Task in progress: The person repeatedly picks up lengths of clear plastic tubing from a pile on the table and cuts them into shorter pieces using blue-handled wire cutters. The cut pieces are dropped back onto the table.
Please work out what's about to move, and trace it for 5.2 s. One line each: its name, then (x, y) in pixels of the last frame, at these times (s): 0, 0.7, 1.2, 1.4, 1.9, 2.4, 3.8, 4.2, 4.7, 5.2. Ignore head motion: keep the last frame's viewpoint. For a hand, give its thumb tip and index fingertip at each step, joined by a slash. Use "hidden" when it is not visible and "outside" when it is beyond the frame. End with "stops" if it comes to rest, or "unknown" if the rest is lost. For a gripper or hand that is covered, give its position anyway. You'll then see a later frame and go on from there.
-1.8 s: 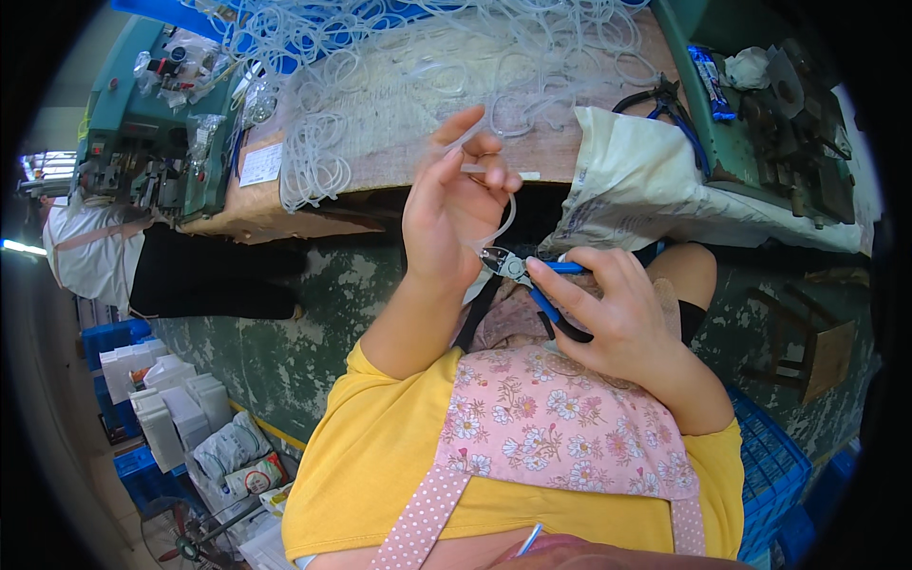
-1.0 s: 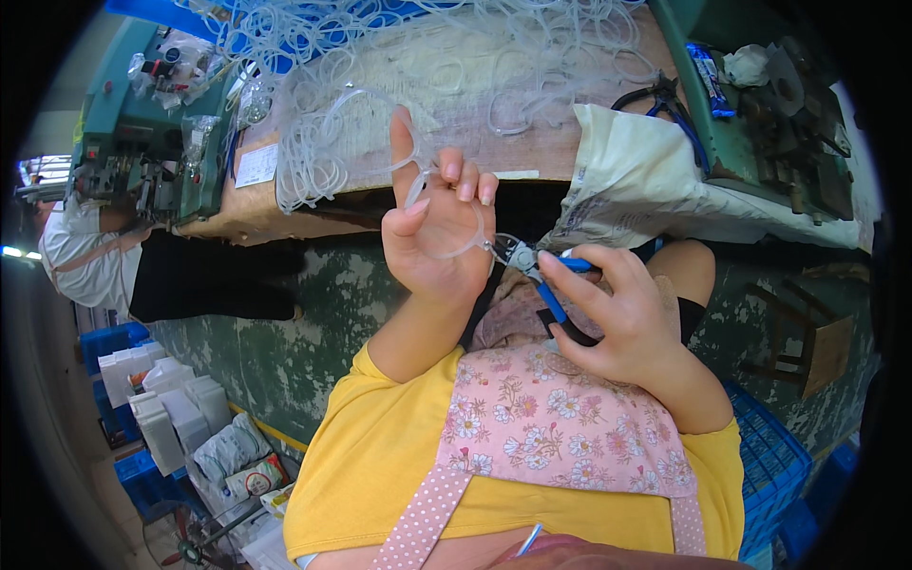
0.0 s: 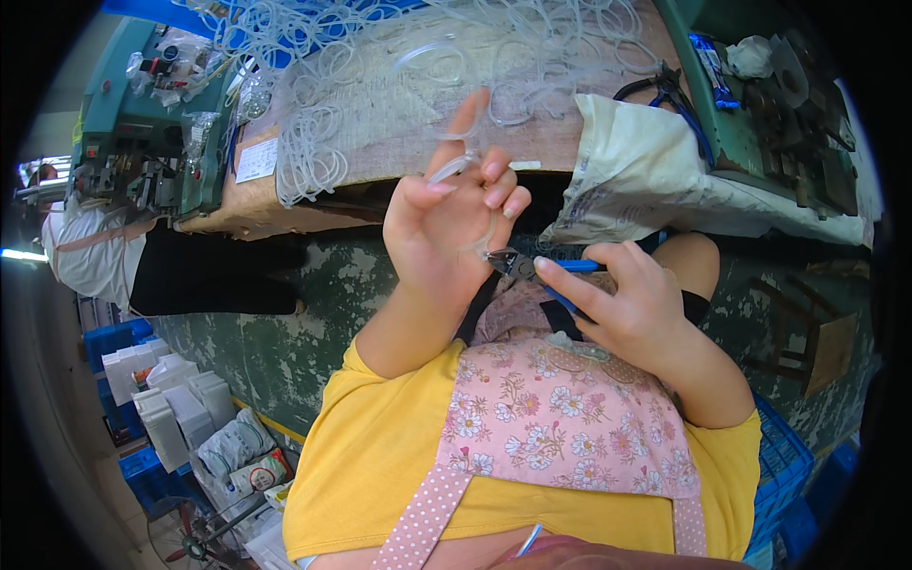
blue-handled wire cutters: (539, 271) (548, 261) (560, 257) (559, 254) (586, 213) (533, 265) (535, 272) (543, 274) (536, 272) (533, 265)
clear plastic double-loop piece: (465, 151) (343, 119) hidden hidden hidden hidden hidden hidden hidden hidden
clear plastic double-loop piece: hidden hidden hidden hidden (427, 134) (416, 159) (416, 163) (401, 159) (428, 154) (488, 144)
left hand: (422, 185)/(470, 94) (328, 112)/(357, 83) (340, 109)/(301, 99) (446, 59)/(424, 25) (402, 113)/(464, 94) (375, 190)/(399, 113) (374, 203)/(390, 116) (355, 198)/(368, 103) (378, 187)/(411, 99) (435, 143)/(483, 102)
right hand: (581, 306)/(539, 266) (567, 314)/(548, 248) (571, 312)/(561, 242) (569, 315)/(564, 239) (570, 301)/(581, 194) (563, 323)/(535, 256) (563, 333)/(533, 267) (562, 335)/(543, 270) (571, 317)/(536, 268) (568, 307)/(549, 248)

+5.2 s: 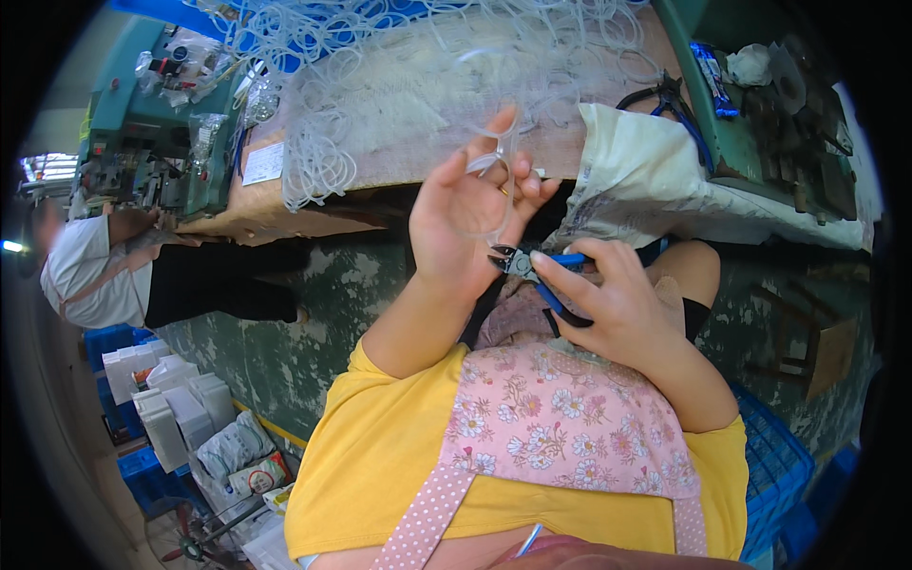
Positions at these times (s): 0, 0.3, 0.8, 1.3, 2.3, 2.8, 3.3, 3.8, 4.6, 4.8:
blue-handled wire cutters: (537, 269) (562, 256) (565, 268) (625, 189) (538, 271) (550, 267) (600, 263) (707, 426) (624, 170) (569, 204)
clear plastic double-loop piece: (494, 151) (304, 158) hidden hidden hidden hidden hidden hidden hidden hidden
clear plastic double-loop piece: hidden hidden hidden (535, 189) (423, 168) (488, 153) hidden hidden hidden hidden
clear plastic double-loop piece: hidden hidden hidden hidden hidden hidden hidden hidden (548, 197) (548, 231)
left hand: (444, 149)/(490, 110) (338, 126)/(302, 118) (416, 86)/(415, 70) (501, 193)/(532, 171) (415, 215)/(396, 120) (450, 182)/(496, 108) (367, 128)/(348, 102) (538, 102)/(532, 81) (490, 271)/(550, 147) (561, 324)/(496, 151)
right hand: (571, 311)/(552, 253) (574, 310)/(563, 245) (578, 323)/(567, 254) (647, 258)/(590, 194) (568, 323)/(539, 264) (587, 303)/(550, 263) (627, 372)/(547, 268) (734, 500)/(609, 492) (608, 234)/(581, 184) (591, 239)/(548, 212)

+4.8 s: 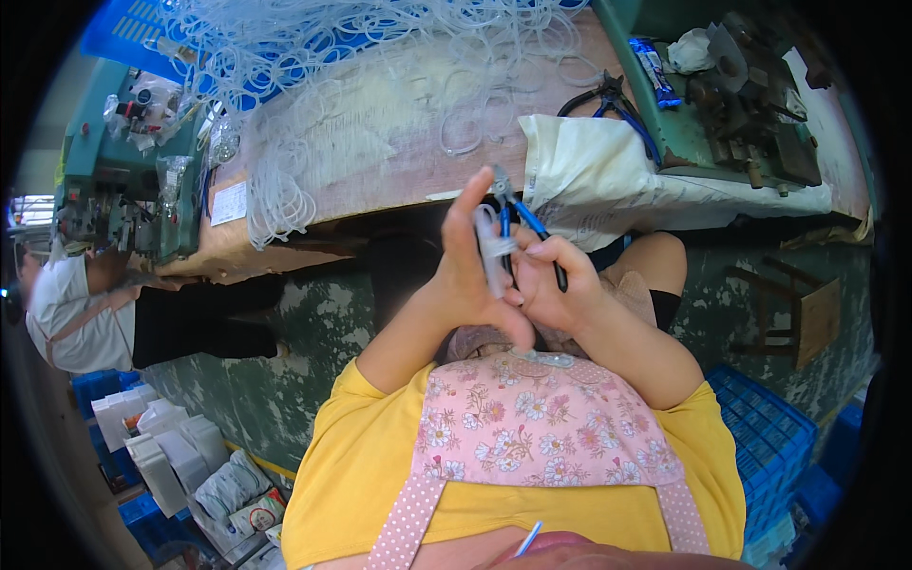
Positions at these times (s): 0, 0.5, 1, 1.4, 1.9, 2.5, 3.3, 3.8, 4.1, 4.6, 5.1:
blue-handled wire cutters: (514, 217) (497, 275) (490, 280) (501, 271) (494, 286) (508, 276) (518, 268) (546, 264) (560, 250) (568, 203) (510, 263)
clear plastic double-loop piece: (494, 245) (390, 186) (366, 202) (398, 180) (373, 190) (424, 180) hidden hidden hidden hidden hidden
clear plastic double-loop piece: (482, 115) (482, 115) (482, 115) (482, 115) (482, 115) (482, 115) (482, 115) (461, 129) (449, 138) (437, 166) (401, 172)
left hand: (518, 332)/(435, 176) (362, 215)/(368, 141) (342, 243)/(328, 154) (353, 211)/(377, 129) (338, 233)/(341, 138) (374, 198)/(413, 123) (399, 122)/(366, 110) (430, 127)/(427, 106) (437, 139)/(447, 117) (403, 148)/(416, 119) (399, 209)/(395, 124)
right hand: (539, 248)/(495, 227) (521, 311)/(496, 248) (523, 317)/(484, 269) (533, 303)/(496, 257) (530, 323)/(487, 276) (545, 299)/(504, 263) (529, 309)/(512, 248) (548, 308)/(539, 240) (555, 291)/(552, 228) (562, 241)/(543, 189) (529, 314)/(504, 253)

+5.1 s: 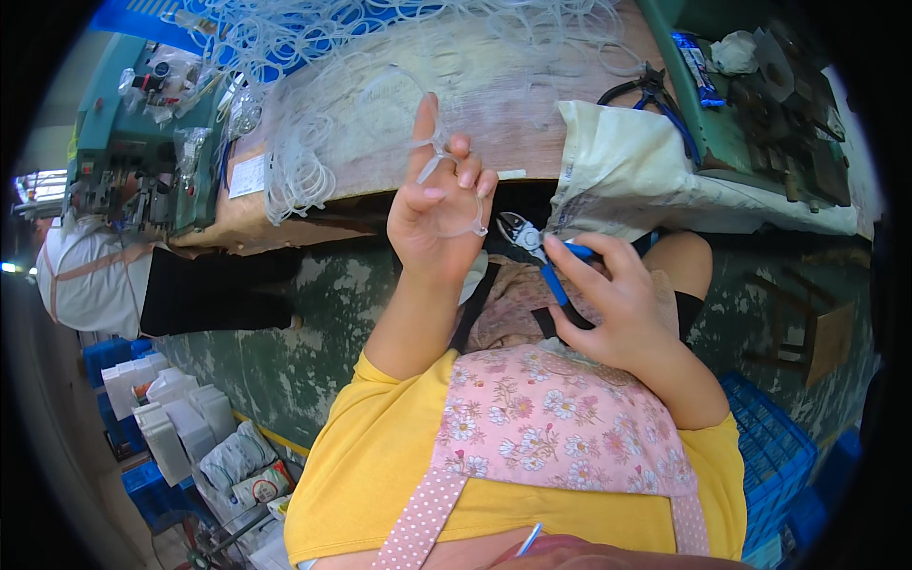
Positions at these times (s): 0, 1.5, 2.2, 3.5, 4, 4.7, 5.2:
blue-handled wire cutters: (543, 254) (562, 271) (542, 254) (617, 185) (591, 256) (532, 276) (541, 273)
clear plastic double-loop piece: hidden hidden hidden (533, 189) (480, 164) (413, 181) (473, 164)
left hand: (430, 190)/(428, 99) (414, 192)/(445, 97) (400, 71)/(366, 60) (520, 194)/(523, 175) (455, 177)/(475, 130) (382, 224)/(381, 133) (422, 179)/(477, 116)
right hand: (557, 308)/(538, 244) (566, 309)/(548, 252) (561, 305)/(546, 241) (618, 269)/(581, 192) (562, 301)/(573, 207) (563, 319)/(534, 265) (585, 293)/(546, 265)

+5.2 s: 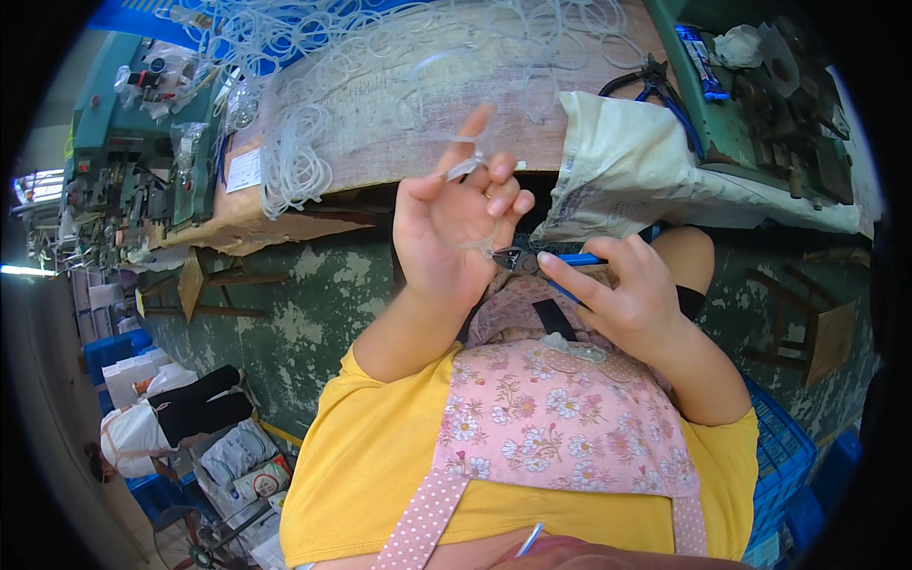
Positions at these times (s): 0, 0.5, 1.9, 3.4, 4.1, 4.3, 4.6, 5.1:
blue-handled wire cutters: (542, 266) (551, 251) (553, 232) (536, 249) (550, 249) (555, 252) (555, 241) (531, 260)
clear plastic double-loop piece: (472, 155) (435, 131) hidden hidden hidden hidden hidden hidden
clear plastic double-loop piece: hidden hidden (423, 111) (483, 132) hidden hidden hidden hidden
clear plastic double-loop piece: hidden hidden hidden hidden hidden hidden (370, 92) (412, 146)
left hand: (420, 171)/(476, 106) (397, 155)/(427, 106) (399, 134)/(409, 77) (420, 139)/(475, 102) (363, 127)/(366, 105) (355, 112)/(370, 94) (379, 94)/(345, 58) (360, 179)/(399, 109)
right hand: (587, 287)/(547, 259) (574, 290)/(545, 240) (564, 296)/(555, 219) (566, 296)/(541, 236) (566, 304)/(550, 236) (569, 307)/(557, 238) (565, 303)/(559, 225) (558, 307)/(536, 248)

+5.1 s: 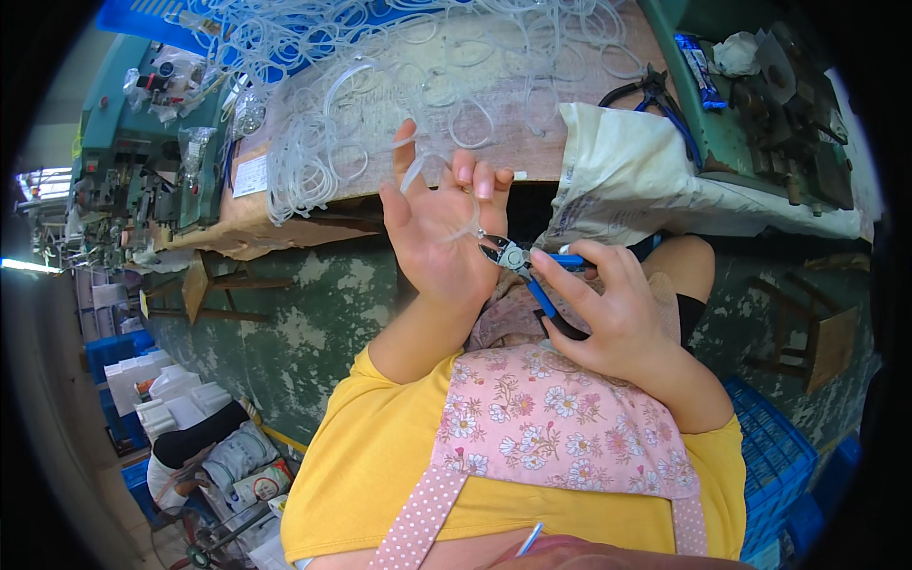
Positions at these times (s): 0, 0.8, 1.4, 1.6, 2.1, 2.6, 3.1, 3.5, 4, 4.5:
blue-handled wire cutters: (530, 268) (536, 270) (540, 279) (538, 277) (558, 264) (569, 262) (566, 244) (534, 265) (539, 269) (586, 242)
clear plastic double-loop piece: (415, 157) (420, 165) (455, 150) (451, 153) (296, 160) hidden hidden hidden hidden hidden
clear plastic double-loop piece: (453, 113) (453, 113) (453, 113) (453, 113) (453, 113) (444, 107) (434, 149) (424, 162) (427, 162) (495, 160)
left hand: (364, 188)/(403, 121) (372, 201)/(409, 126) (392, 168)/(452, 112) (390, 178)/(449, 113) (306, 158)/(273, 147) (444, 98)/(453, 62) (462, 185)/(425, 93) (430, 196)/(412, 105) (437, 201)/(420, 98) (475, 187)/(510, 101)
right hand: (557, 315)/(534, 257) (571, 312)/(535, 265) (574, 324)/(541, 272) (577, 320)/(542, 271) (576, 317)/(560, 252) (576, 323)/(571, 247) (565, 310)/(566, 223) (563, 312)/(537, 257) (571, 315)/(539, 261) (602, 282)/(579, 229)

